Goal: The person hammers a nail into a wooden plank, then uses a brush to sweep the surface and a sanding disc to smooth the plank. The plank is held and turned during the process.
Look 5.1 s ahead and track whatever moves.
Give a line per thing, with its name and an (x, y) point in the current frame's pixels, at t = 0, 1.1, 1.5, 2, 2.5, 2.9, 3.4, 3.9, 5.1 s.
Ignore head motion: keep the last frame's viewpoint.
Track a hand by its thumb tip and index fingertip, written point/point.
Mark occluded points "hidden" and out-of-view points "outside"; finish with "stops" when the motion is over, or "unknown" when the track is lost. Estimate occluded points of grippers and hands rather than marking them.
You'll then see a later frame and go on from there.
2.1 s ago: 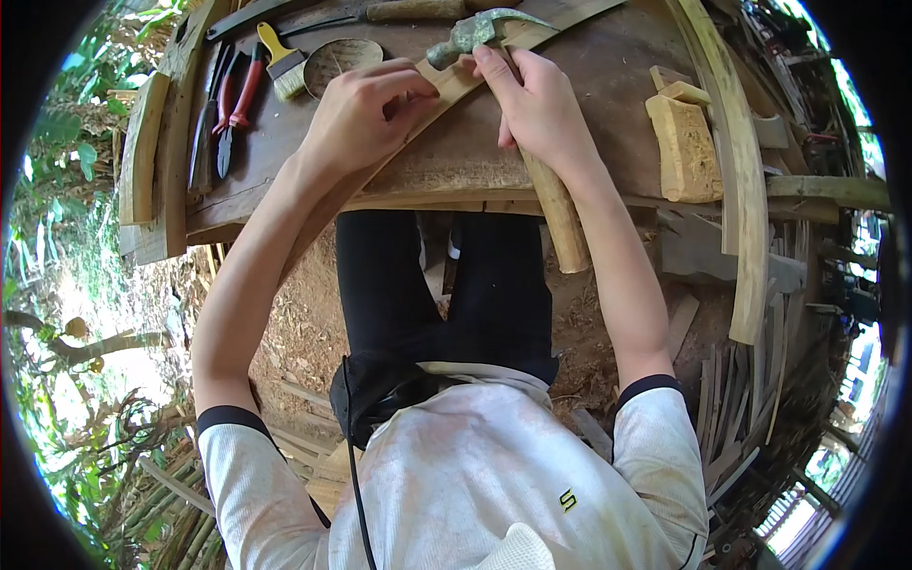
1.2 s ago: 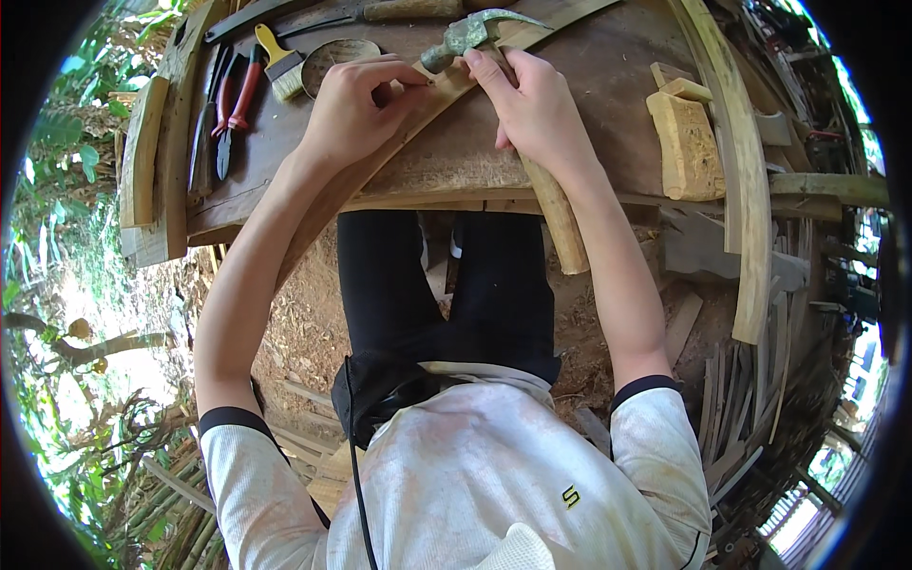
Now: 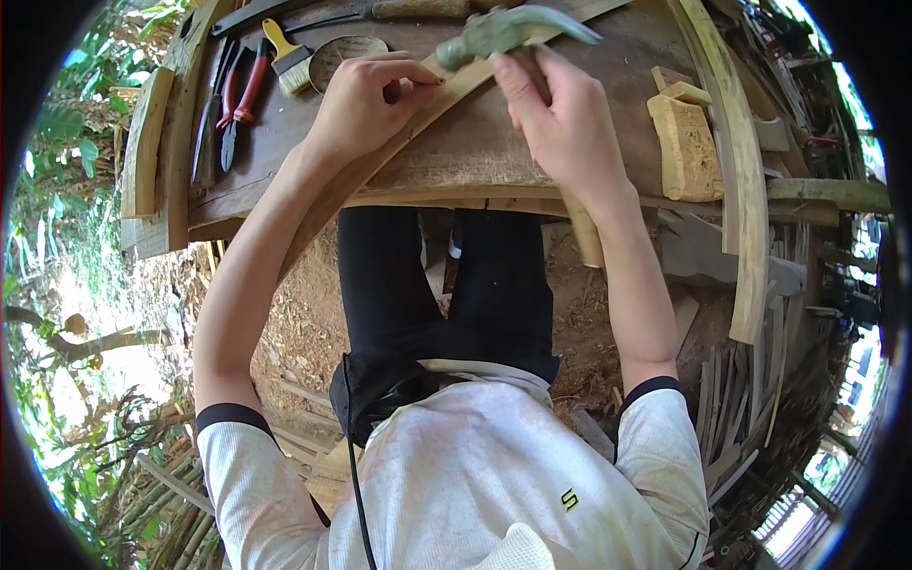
claw hammer with wooden handle: (549, 125) (532, 133) (531, 133) (530, 134) (531, 134) (549, 128) (551, 132) (554, 138) (538, 101)
right hand: (494, 64)/(509, 83) (487, 55)/(492, 86) (484, 59)/(489, 87) (477, 63)/(500, 100) (477, 61)/(500, 101) (489, 68)/(505, 95) (492, 74)/(510, 89) (492, 75)/(505, 94) (493, 22)/(483, 57)

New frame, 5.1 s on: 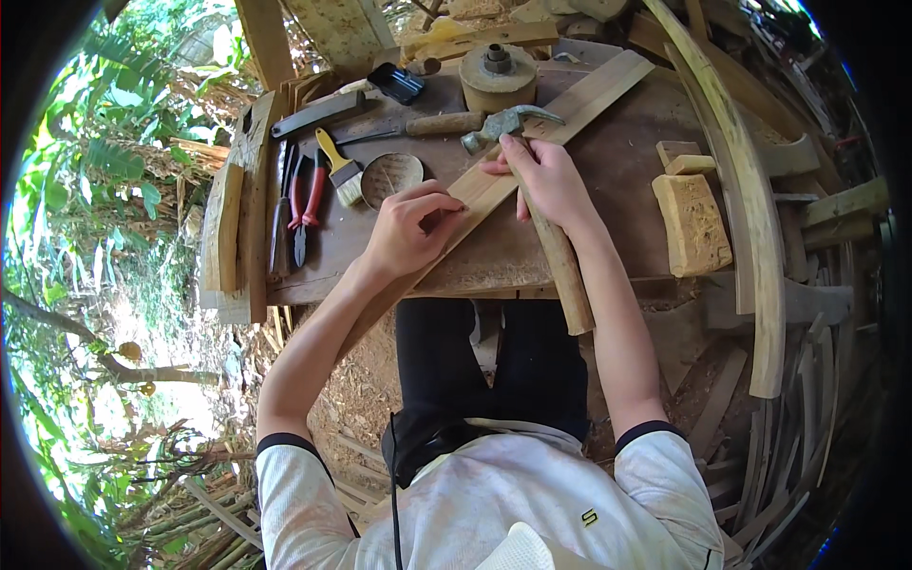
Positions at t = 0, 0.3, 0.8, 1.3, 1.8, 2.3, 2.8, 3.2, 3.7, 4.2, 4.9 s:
claw hammer with wooden handle: (542, 214) (542, 216) (546, 217) (544, 219) (543, 222) (543, 221) (597, 225) (636, 229) stops
long wooden plank: (476, 197) (476, 197) (476, 197) (476, 197) (476, 197) (476, 197) (476, 197) (476, 197) (476, 197) (450, 217) (389, 249)
yellow-handled paintbrush: (338, 165) (338, 165) (338, 165) (338, 165) (338, 165) (340, 160) (280, 256) (329, 338) (404, 352) (490, 343) (491, 303)
small metal nail: (465, 209) (457, 205) (443, 183) (353, 253) (351, 231) (347, 215) (342, 195) (342, 195) hidden hidden hidden
left hand: (458, 214)/(457, 208) (448, 199)/(445, 197) (441, 189)/(435, 188) (358, 252)/(348, 258) (351, 234)/(336, 232) (338, 192)/(343, 183) (238, 274)/(237, 266) (285, 358)/(290, 345) (336, 365)/(340, 369) (324, 346)/(351, 330) (232, 433)/(220, 403)
right hand: (504, 137)/(502, 166) (503, 138)/(501, 167) (503, 137)/(503, 165) (500, 141)/(499, 164) (502, 140)/(499, 163) (503, 139)/(501, 163) (573, 155)/(584, 162) (608, 166)/(629, 166) (463, 377)/(452, 348) (546, 329)/(523, 323) (571, 295)/(538, 289)

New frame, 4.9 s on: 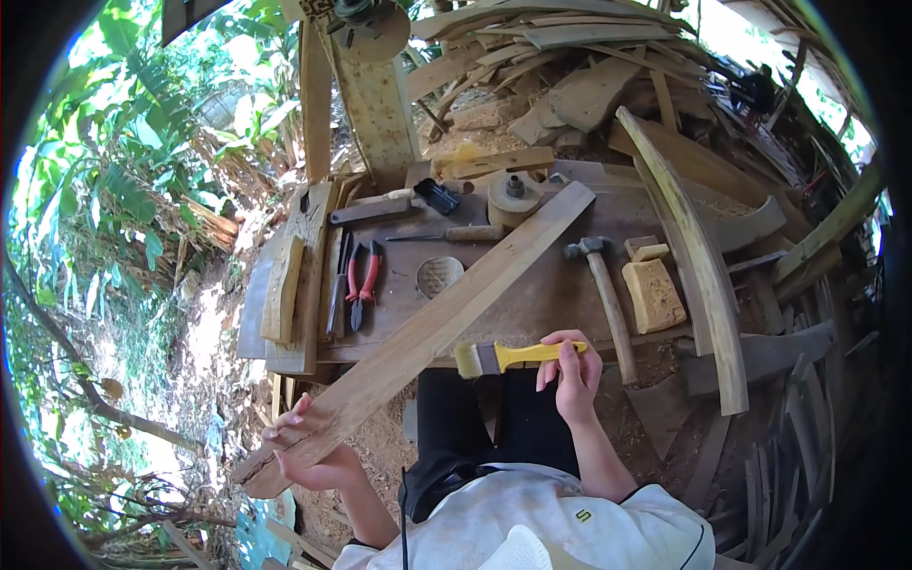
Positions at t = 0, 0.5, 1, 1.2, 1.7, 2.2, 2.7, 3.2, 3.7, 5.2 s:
long wooden plank: (449, 313) (464, 305) (472, 319) (468, 318) (459, 322) (449, 331) (449, 338) (459, 339) (465, 329) (456, 330)
yellow-handled paintbrush: (513, 355) (595, 294) (614, 256) (540, 273) (434, 327) (329, 400) (472, 294) (527, 312) (616, 249) (614, 218)
left hand: (282, 456)/(276, 428) (256, 423)/(258, 398) (279, 415)/(293, 388) (272, 415)/(293, 377) (275, 419)/(302, 367) (275, 444)/(305, 363) (288, 427)/(311, 372) (306, 424)/(300, 384) (301, 423)/(294, 381) (289, 423)/(282, 381)
right hand: (568, 343)/(545, 344) (651, 316)/(629, 299) (636, 268)/(623, 261) (563, 296)/(556, 280) (456, 367)/(447, 344) (379, 433)/(350, 416) (503, 308)/(492, 300) (592, 289)/(571, 294) (655, 242)/(640, 244) (642, 206)/(635, 202)

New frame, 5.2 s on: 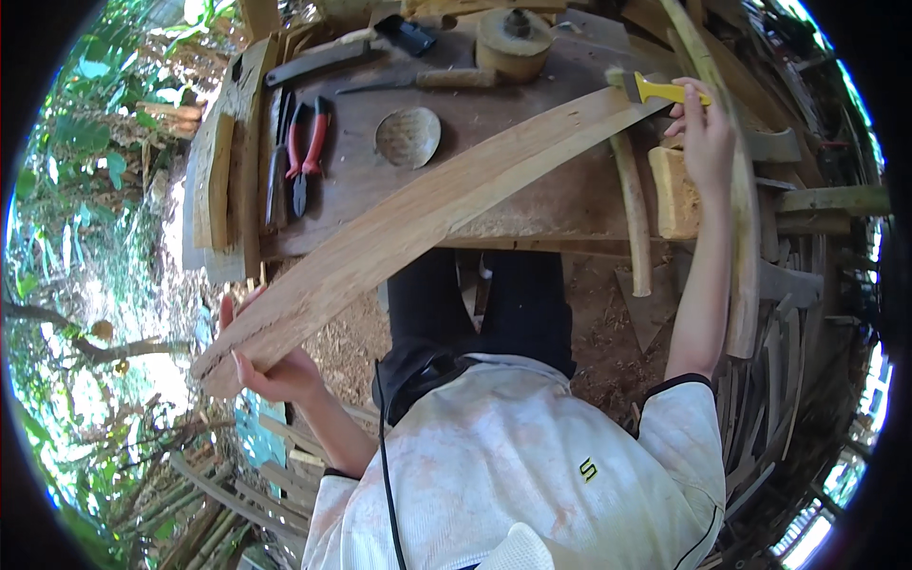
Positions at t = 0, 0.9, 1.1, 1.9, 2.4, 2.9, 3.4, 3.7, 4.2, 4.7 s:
long wooden plank: (430, 207) (421, 216) (416, 217) (419, 217) (420, 218) (424, 217) (417, 222) (418, 219) (425, 208) (425, 208)
yellow-handled paintbrush: (653, 90) (548, 141) (507, 166) (580, 144) (310, 338) (232, 354) (634, 136) (626, 131) (686, 105) (670, 105)
left hand: (235, 353)/(222, 297) (220, 358)/(221, 297) (207, 371)/(211, 322) (213, 366)/(209, 322) (214, 400)/(217, 314) (222, 414)/(221, 316) (222, 362)/(220, 300) (219, 364)/(210, 307) (216, 366)/(205, 308) (213, 367)/(200, 308)
right hand: (694, 88)/(682, 80) (544, 181)/(548, 157) (483, 220)/(486, 197) (629, 154)/(607, 142) (342, 380)/(327, 351) (238, 359)/(238, 339) (695, 122)/(670, 122) (703, 123)/(675, 118) (723, 116)/(709, 109) (725, 115)/(709, 104)

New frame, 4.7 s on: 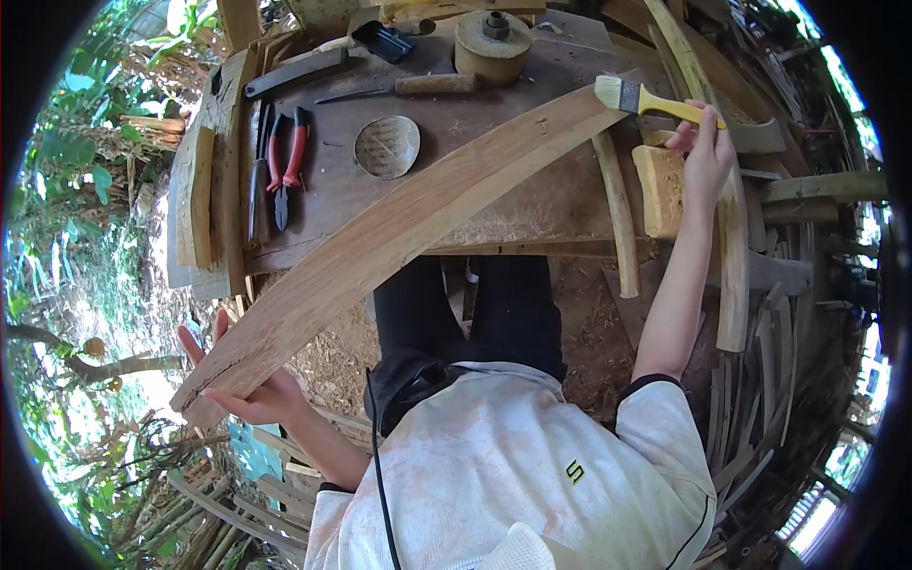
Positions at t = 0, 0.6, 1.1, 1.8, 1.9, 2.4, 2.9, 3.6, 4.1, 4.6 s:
long wooden plank: (406, 218) (407, 217) (405, 225) (409, 224) (411, 216) (408, 210) (403, 209) (404, 206) (403, 202) (423, 200)
yellow-handled paintbrush: (650, 103) (641, 111) (635, 129) (627, 105) (641, 105) (620, 101) (634, 86) (618, 59) (610, 69) (498, 162)
left hand: (203, 389)/(186, 330) (204, 381)/(192, 324) (264, 393)/(188, 349) (229, 414)/(222, 375) (229, 400)/(216, 368) (254, 367)/(225, 391) (259, 366)/(229, 382) (237, 376)/(233, 355) (235, 357)/(241, 331) (274, 336)/(294, 324)
right hand: (706, 109)/(690, 99) (681, 117)/(666, 109) (700, 141)/(676, 130) (708, 137)/(681, 119) (701, 124)/(676, 109) (670, 103)/(650, 95) (673, 72)/(656, 72) (646, 46)/(637, 46) (637, 65)/(624, 65) (528, 180)/(526, 163)

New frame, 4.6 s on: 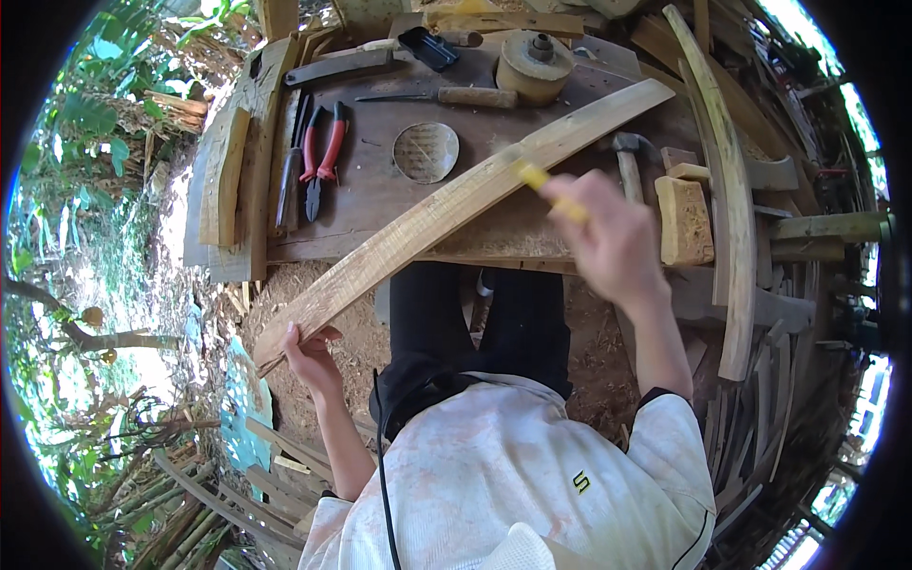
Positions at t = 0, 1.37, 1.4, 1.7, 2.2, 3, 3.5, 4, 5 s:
long wooden plank: (449, 208) (457, 203) (457, 204) (459, 201) (457, 198) (455, 202) (449, 207) (460, 199) (463, 190)
yellow-handled paintbrush: (536, 178) (362, 290) (381, 273) (363, 322) (332, 320) (349, 304) (501, 205) (559, 162) (661, 78)
left hand: (287, 328)/(309, 318) (277, 383)/(307, 336) (277, 382)/(309, 335) (280, 372)/(315, 331) (277, 375)/(313, 330) (278, 367)/(311, 328) (302, 334)/(326, 319) (326, 311)/(347, 300) (307, 316)/(321, 309)
right hand: (562, 198)/(562, 182) (382, 303)/(374, 287) (405, 280)/(400, 265) (368, 332)/(361, 317) (343, 320)/(342, 308) (369, 286)/(367, 279) (563, 190)/(541, 189) (630, 154)/(607, 150) (669, 66)/(664, 78)

